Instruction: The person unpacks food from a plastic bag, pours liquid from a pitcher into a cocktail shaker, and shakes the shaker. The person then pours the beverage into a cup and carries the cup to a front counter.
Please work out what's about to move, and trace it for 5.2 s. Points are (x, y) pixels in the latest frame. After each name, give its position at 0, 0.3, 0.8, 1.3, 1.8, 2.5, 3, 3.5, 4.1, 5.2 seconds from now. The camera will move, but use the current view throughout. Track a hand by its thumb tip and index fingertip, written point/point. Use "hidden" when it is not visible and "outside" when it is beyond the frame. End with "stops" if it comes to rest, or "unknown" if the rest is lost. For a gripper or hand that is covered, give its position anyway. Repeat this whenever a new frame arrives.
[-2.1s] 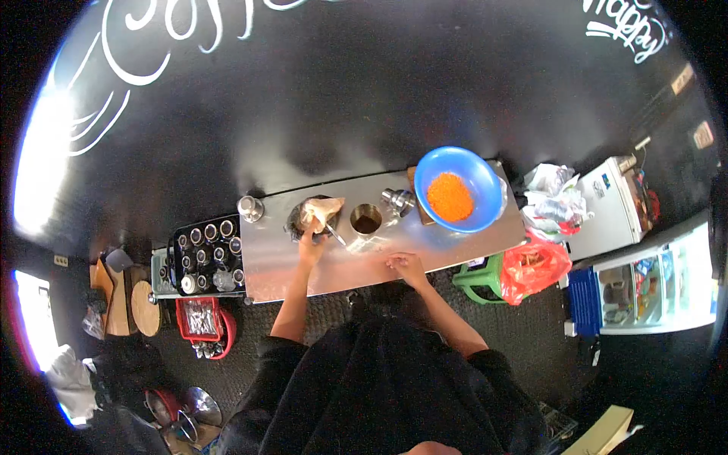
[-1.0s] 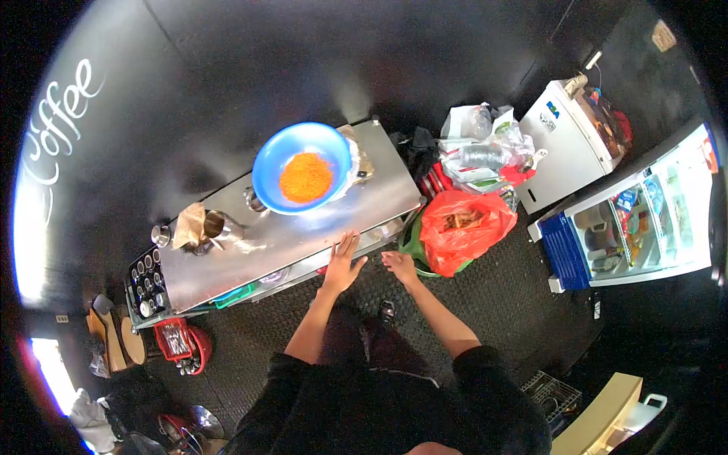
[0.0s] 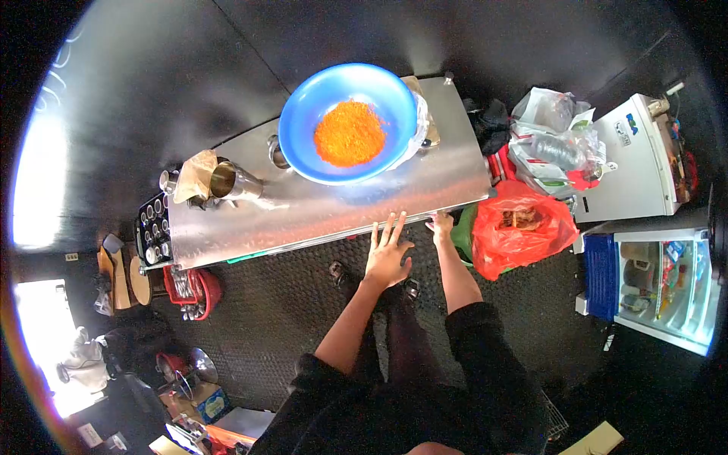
clear plastic pitcher: hidden (433, 237) (444, 299) (302, 245) (246, 210) (263, 200) (260, 197) (237, 199) (235, 203) (243, 202)
left hand: (409, 259)/(411, 245) (407, 260)/(411, 245) (372, 278)/(403, 261) (253, 240)/(245, 192) (201, 194)/(213, 171) (214, 184)/(233, 178) (222, 197)/(246, 182) (211, 194)/(241, 182) (209, 198)/(248, 183) (224, 194)/(251, 183)
right hand: (436, 205)/(434, 210) (448, 249)/(445, 257) (483, 317)/(476, 324) (364, 259)/(365, 265) (291, 215)/(291, 225) (297, 216)/(308, 206) (281, 215)/(287, 208) (231, 198)/(253, 205) (211, 200)/(248, 207) (222, 198)/(254, 201)

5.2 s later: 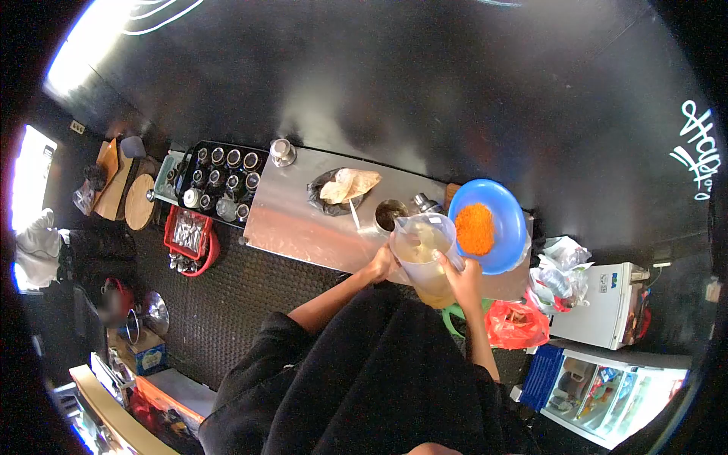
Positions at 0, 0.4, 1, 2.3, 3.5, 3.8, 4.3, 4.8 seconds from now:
clear plastic pitcher: (427, 256) (425, 258) (424, 260) (437, 265) (456, 339) (466, 314) (461, 298) (468, 296)
left hand: (393, 230)/(416, 234) (390, 230)/(416, 236) (390, 229)/(417, 239) (413, 256)/(410, 235) (443, 329)/(448, 321) (453, 305)/(457, 296) (438, 311)/(447, 300) (434, 318)/(438, 313)
right hand: (438, 256)/(452, 268) (433, 256)/(452, 272) (430, 258)/(443, 265) (453, 286)/(450, 287) (457, 353)/(461, 346) (467, 324)/(471, 321) (465, 290)/(473, 290) (460, 307)/(467, 304)

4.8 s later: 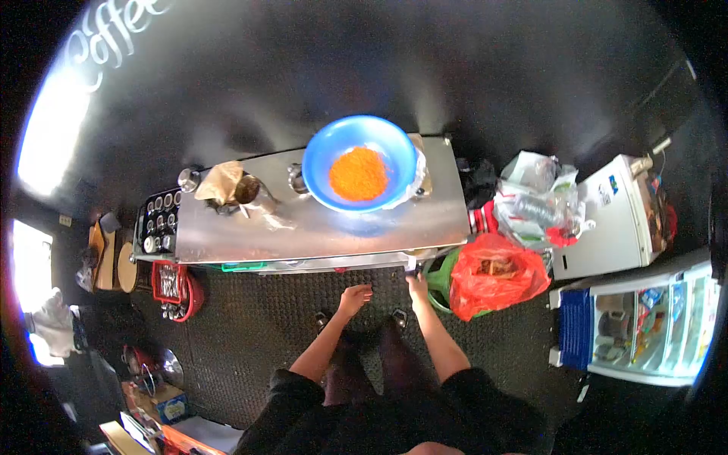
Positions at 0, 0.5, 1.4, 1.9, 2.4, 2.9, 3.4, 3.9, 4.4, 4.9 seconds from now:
steel cocktail shaker cup: (254, 193) (254, 193) (254, 194) (254, 194) (255, 197) (255, 200) (252, 196) (198, 163) (187, 169) (192, 171)
domed steel cocktail shaker lid: (297, 179) (297, 179) (307, 175) (233, 146) (226, 178) (230, 182) (227, 178) (187, 119) (172, 109) (180, 123)
left hand: (366, 292)/(371, 286) (286, 278)/(292, 265) (265, 206)/(244, 182) (262, 205)/(250, 186) (263, 202)/(254, 185) (262, 203)/(255, 187) (262, 198)/(248, 179) (213, 176)/(220, 148) (191, 170)/(201, 144) (208, 177)/(203, 149)
right hand: (405, 273)/(419, 269) (353, 233)/(341, 234) (297, 182)/(295, 167) (232, 161)/(250, 130) (226, 194)/(240, 163) (233, 200)/(242, 165) (232, 196)/(240, 161) (185, 156)/(182, 103) (177, 143)/(186, 93) (175, 159)/(191, 107)

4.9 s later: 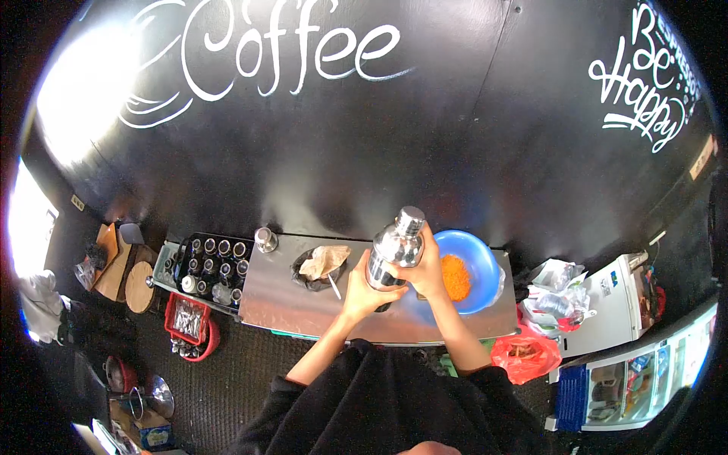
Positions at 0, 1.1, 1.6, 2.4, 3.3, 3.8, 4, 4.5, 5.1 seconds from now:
steel cocktail shaker cup: (387, 278) (395, 298) (403, 293) (395, 255) (403, 238) (374, 250) (382, 269) (385, 281) (385, 270)
domed steel cocktail shaker lid: (403, 237) (418, 239) (417, 232) (417, 212) (431, 196) (393, 212) (405, 218) stops
left hand: (405, 288)/(386, 254) (402, 296)/(410, 281) (412, 290)/(415, 280) (300, 259)/(306, 247) (324, 253)/(336, 248) (389, 272)/(374, 242) (385, 290)/(392, 264) (396, 297)/(393, 269) (394, 289)/(391, 254)
right hand: (385, 268)/(403, 219) (422, 273)/(401, 226) (410, 257)/(424, 226) (418, 220)/(411, 220) (421, 212)/(429, 201) (375, 248)/(397, 197) (405, 256)/(392, 192) (392, 248)/(395, 213) (404, 242)/(405, 198)

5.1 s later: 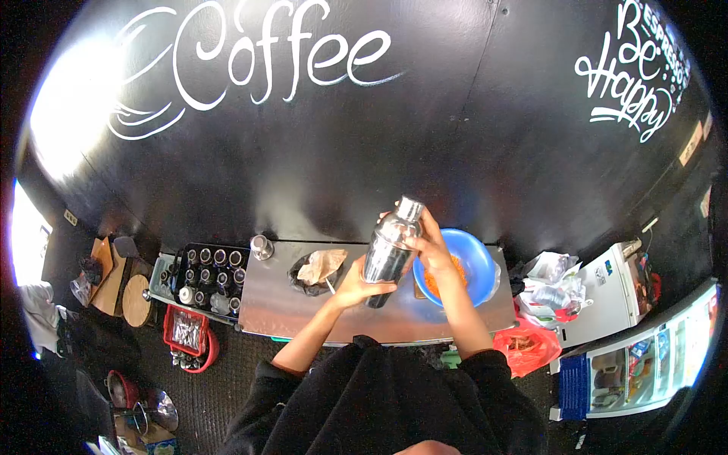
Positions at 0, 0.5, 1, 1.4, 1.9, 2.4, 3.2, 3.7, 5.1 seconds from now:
steel cocktail shaker cup: (384, 271) (394, 289) (399, 279) (396, 251) (403, 246) (397, 265) (386, 256) (424, 251) (392, 268)
domed steel cocktail shaker lid: (403, 222) (416, 234) (416, 236) (414, 213) (419, 199) (400, 209) (360, 205) (377, 237) (373, 240)
left hand: (394, 289)/(389, 255) (406, 303)/(408, 285) (416, 296)/(401, 266) (411, 279)/(384, 240) (334, 248)/(328, 228) (331, 252)/(331, 236) (365, 221)/(369, 214) (361, 213)/(374, 209) (360, 216)/(365, 224)
right hand: (403, 243)/(401, 200) (409, 262)/(405, 219) (402, 260)/(410, 221) (391, 245)/(423, 212) (414, 224)/(413, 214) (399, 234)/(393, 225) (377, 280)/(409, 234) (465, 240)/(459, 242) (393, 288)/(399, 279)

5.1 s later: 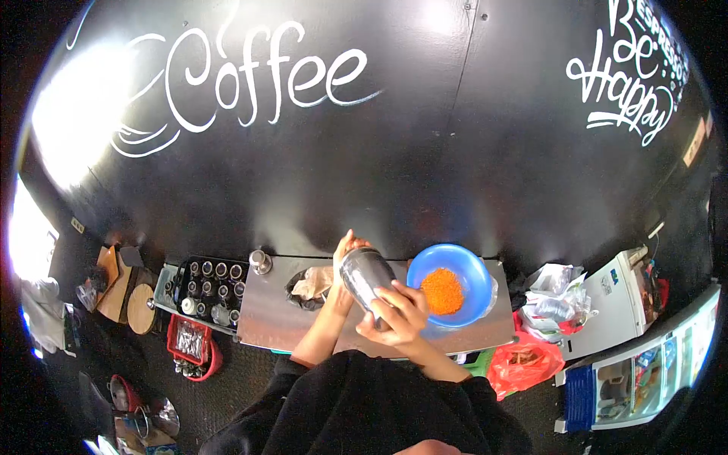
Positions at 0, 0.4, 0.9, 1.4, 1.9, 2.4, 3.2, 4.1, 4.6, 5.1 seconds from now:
steel cocktail shaker cup: (374, 288) (369, 289) (390, 299) (407, 282) (405, 299) (404, 290) (383, 292) (384, 276) (369, 278) (389, 260)
domed steel cocktail shaker lid: (356, 259) (358, 277) (367, 264) (378, 263) (385, 276) (377, 262) (379, 246) (387, 229) (371, 225) (410, 209)
left hand: (347, 234)/(351, 243) (351, 256)/(358, 265) (362, 231)/(362, 249) (368, 243)/(376, 243) (383, 234)/(382, 265) (365, 219)/(377, 227) (390, 253)/(377, 244) (289, 249)/(307, 244) (376, 285)/(364, 254) (362, 282)/(340, 237)
right hand: (372, 308)/(376, 300) (367, 302)/(374, 292) (385, 330)/(395, 318) (438, 284)/(431, 279) (430, 293)/(418, 287) (430, 290)/(419, 285) (372, 298)/(398, 244) (391, 256)/(372, 256) (361, 269)/(387, 230) (403, 233)/(414, 211)

